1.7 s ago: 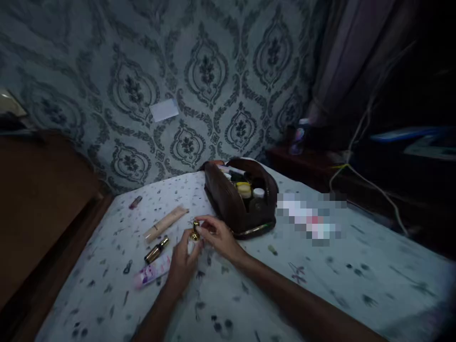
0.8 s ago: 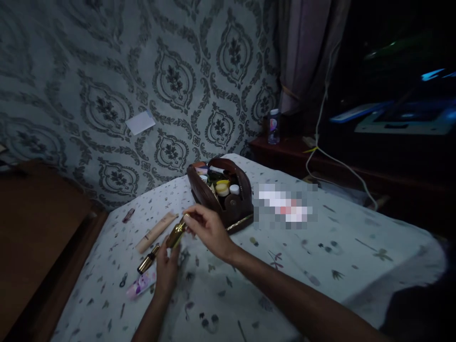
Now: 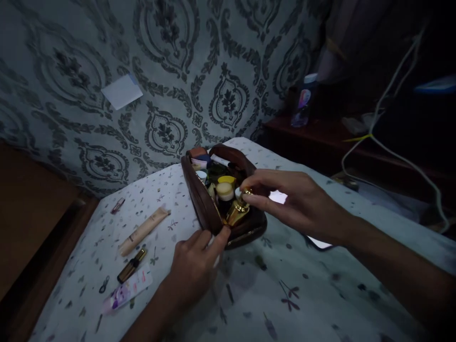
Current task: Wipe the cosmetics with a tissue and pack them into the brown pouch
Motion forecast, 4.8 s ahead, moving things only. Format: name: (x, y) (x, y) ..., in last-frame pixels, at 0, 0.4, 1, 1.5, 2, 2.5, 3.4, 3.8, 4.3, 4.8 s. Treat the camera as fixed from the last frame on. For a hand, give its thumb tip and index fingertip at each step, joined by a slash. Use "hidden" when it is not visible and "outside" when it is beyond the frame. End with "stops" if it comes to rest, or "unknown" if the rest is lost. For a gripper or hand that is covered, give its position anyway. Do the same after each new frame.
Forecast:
small shiny gold bottle: (239, 209) (245, 200) (221, 205) (225, 217) hidden hidden hidden hidden hidden hidden
amber dropper bottle with gold cap: (132, 265) (132, 265) (132, 265) (132, 265) (132, 265) (132, 265) (134, 251) (154, 251) (161, 262) (164, 275)
crumpled white tissue: (215, 260) (219, 261) (217, 262) (218, 262) (213, 267) (162, 313) (150, 278) (146, 265) (131, 274) (137, 284)
left hand: (217, 243)/(228, 227) (219, 245)/(230, 228) (220, 248)/(230, 230) (221, 248)/(230, 226) (220, 254)/(226, 230) (164, 304)/(171, 291) (130, 262)/(133, 251) (150, 257)/(156, 254) (122, 262)/(132, 252) (138, 268)/(139, 283)
right hand: (243, 195)/(241, 196) (248, 203)/(241, 201) (218, 201)/(214, 205) (223, 209)/(220, 215) (224, 205)/(218, 212) (212, 245)/(205, 245) (142, 281)/(149, 271) (147, 278)/(150, 247) (153, 280)/(154, 258) (156, 286)/(158, 281)

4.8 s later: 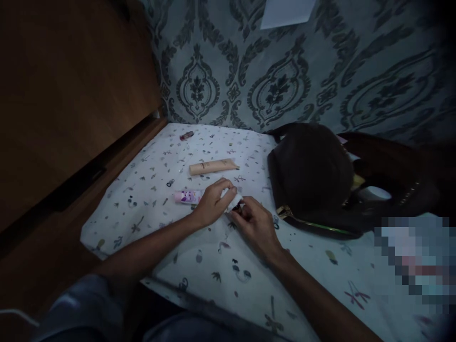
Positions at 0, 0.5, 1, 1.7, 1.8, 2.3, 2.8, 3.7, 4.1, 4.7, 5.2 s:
amber dropper bottle with gold cap: (239, 207) (236, 202) (239, 201) (251, 194) (253, 192) (247, 187) (238, 181) (252, 188) (249, 199) (291, 205) (248, 207)
crumpled white tissue: (229, 198) (229, 196) (233, 196) (239, 197) (238, 196) (230, 192) (233, 198) (230, 198) (232, 214) (241, 210) (243, 215)
left hand: (237, 187)/(231, 198) (236, 188)/(237, 190) (237, 192)/(233, 193) (246, 199)/(242, 198) (245, 199)/(243, 195) (242, 187)/(236, 187) (249, 189)/(243, 197) (241, 179)/(233, 188) (244, 187)/(228, 199) (246, 186)/(239, 198) (256, 207)/(257, 203)
right hand: (231, 210)/(234, 208) (230, 207)/(232, 195) (244, 195)/(241, 186) (250, 191)/(251, 188) (257, 188)/(257, 185) (259, 187)/(259, 191) (245, 195)/(246, 203) (268, 185)/(263, 193) (265, 189)/(257, 187) (314, 193)/(301, 185) (248, 215)/(253, 183)

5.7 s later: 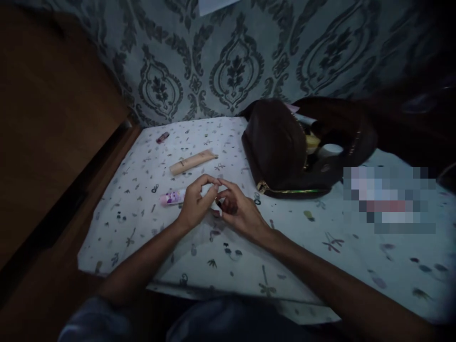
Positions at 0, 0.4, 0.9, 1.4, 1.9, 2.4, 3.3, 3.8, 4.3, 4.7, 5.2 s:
amber dropper bottle with gold cap: (222, 202) (220, 205) (238, 187) (236, 190) (318, 159) (326, 146) hidden hidden hidden hidden hidden
pink and white cream tube: (173, 198) (173, 198) (173, 198) (173, 198) (173, 198) (173, 198) (173, 198) (192, 199) (213, 200) (215, 196) (222, 197)
crumpled white tissue: (211, 197) (216, 197) (225, 194) (213, 198) (213, 195) (216, 196) (206, 180) (190, 196) (203, 184) (196, 182) (215, 183)
left hand: (217, 183)/(219, 187) (218, 183)/(219, 190) (230, 194)/(225, 187) (222, 179)/(222, 190) (229, 185)/(221, 191) (233, 188)/(222, 191) (207, 179)/(207, 175) (186, 207)/(184, 197) (219, 184)/(212, 183) (196, 174)/(198, 173) (215, 192)/(221, 187)
right hand: (216, 211)/(215, 180) (218, 208)/(215, 183) (231, 192)/(235, 183) (242, 180)/(241, 186) (336, 154)/(340, 146) (334, 119)/(325, 118) (219, 183)/(213, 179) (215, 197)/(210, 196) (212, 205)/(214, 184) (213, 209)/(216, 188) (222, 201)/(225, 182)

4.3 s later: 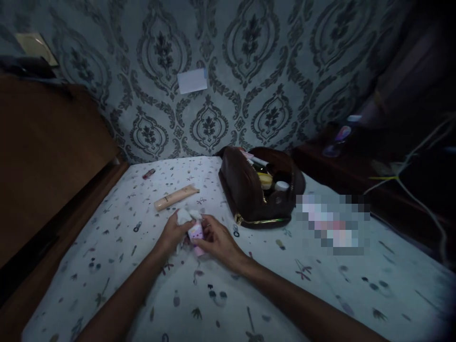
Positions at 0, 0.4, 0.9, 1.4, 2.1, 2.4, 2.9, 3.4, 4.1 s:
pink and white cream tube: (196, 235) (198, 231) (205, 231) (200, 227) (200, 223) (204, 225) (195, 222) (203, 224) (198, 223)
crumpled white tissue: (186, 219) (180, 217) (197, 217) (190, 215) (190, 214) (196, 218) (182, 218) (195, 209) (187, 214)
left hand: (200, 218)/(195, 217) (180, 209)/(182, 208) (197, 226)/(203, 221) (190, 223)/(195, 217) (188, 217)/(193, 214) (196, 224)/(202, 216) (183, 221)/(187, 212) (197, 222)/(201, 212) (187, 215)/(190, 215)
right hand: (195, 240)/(196, 219) (196, 245)/(199, 222) (205, 236)/(207, 216) (205, 234)/(205, 229) (207, 229)/(205, 222) (208, 230)/(206, 217) (205, 229)/(200, 222) (203, 229)/(203, 221) (201, 226)/(205, 218)

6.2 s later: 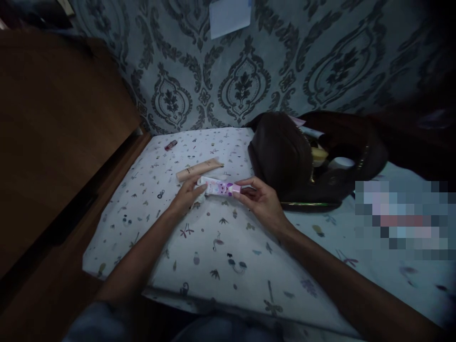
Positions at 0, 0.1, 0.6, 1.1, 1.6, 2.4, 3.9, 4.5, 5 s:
pink and white cream tube: (222, 189) (224, 187) (240, 191) (238, 218) (231, 216) (242, 200) (319, 159) (313, 163) (323, 162)
crumpled white tissue: (203, 182) (203, 185) (216, 206) (228, 196) (214, 202) (232, 208) (232, 217) (232, 218) (232, 213)
left hand: (210, 183)/(208, 178) (213, 184)/(212, 180) (224, 203)/(220, 206) (226, 201)/(233, 192) (219, 187)/(215, 194) (243, 212)/(236, 218) (242, 214)/(233, 222) (242, 214)/(231, 223) (241, 211)/(228, 219)
right hand: (231, 192)/(236, 187) (233, 190)/(238, 184) (244, 179)/(239, 184) (221, 206)/(233, 212) (219, 212)/(222, 212) (243, 185)/(243, 186) (341, 140)/(327, 139) (329, 146)/(322, 151) (350, 139)/(334, 147)

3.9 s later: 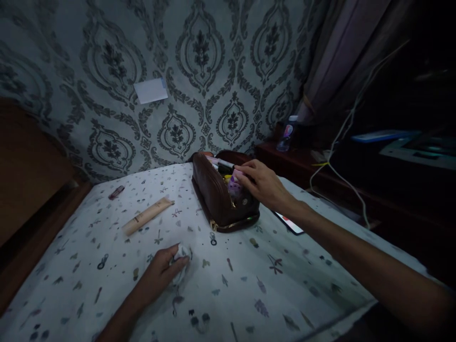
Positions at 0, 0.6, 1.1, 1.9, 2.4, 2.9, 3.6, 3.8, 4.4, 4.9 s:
small lip gloss with silver cap: (116, 192) (116, 192) (116, 192) (116, 192) (117, 189) (115, 205) (168, 264) (167, 265) (170, 262) (172, 265)
crumpled white tissue: (182, 261) (181, 263) (180, 257) (124, 214) (116, 218) (108, 221) (146, 272) (147, 274) (147, 260) (154, 271)
left hand: (188, 255)/(184, 266) (189, 256)/(183, 269) (187, 253)/(178, 265) (124, 210)/(126, 214) (116, 196)/(117, 195) (114, 206)/(113, 212) (147, 277)/(151, 255) (146, 280)/(149, 271) (150, 258)/(142, 268) (154, 266)/(158, 266)
right hand: (234, 175)/(230, 174) (232, 178)/(231, 181) (229, 180)/(225, 185) (174, 247)/(172, 251) (179, 246)/(172, 249) (179, 245)/(173, 247) (175, 269)/(172, 258) (175, 267)/(173, 258) (178, 268)/(176, 260) (182, 263)/(177, 257)

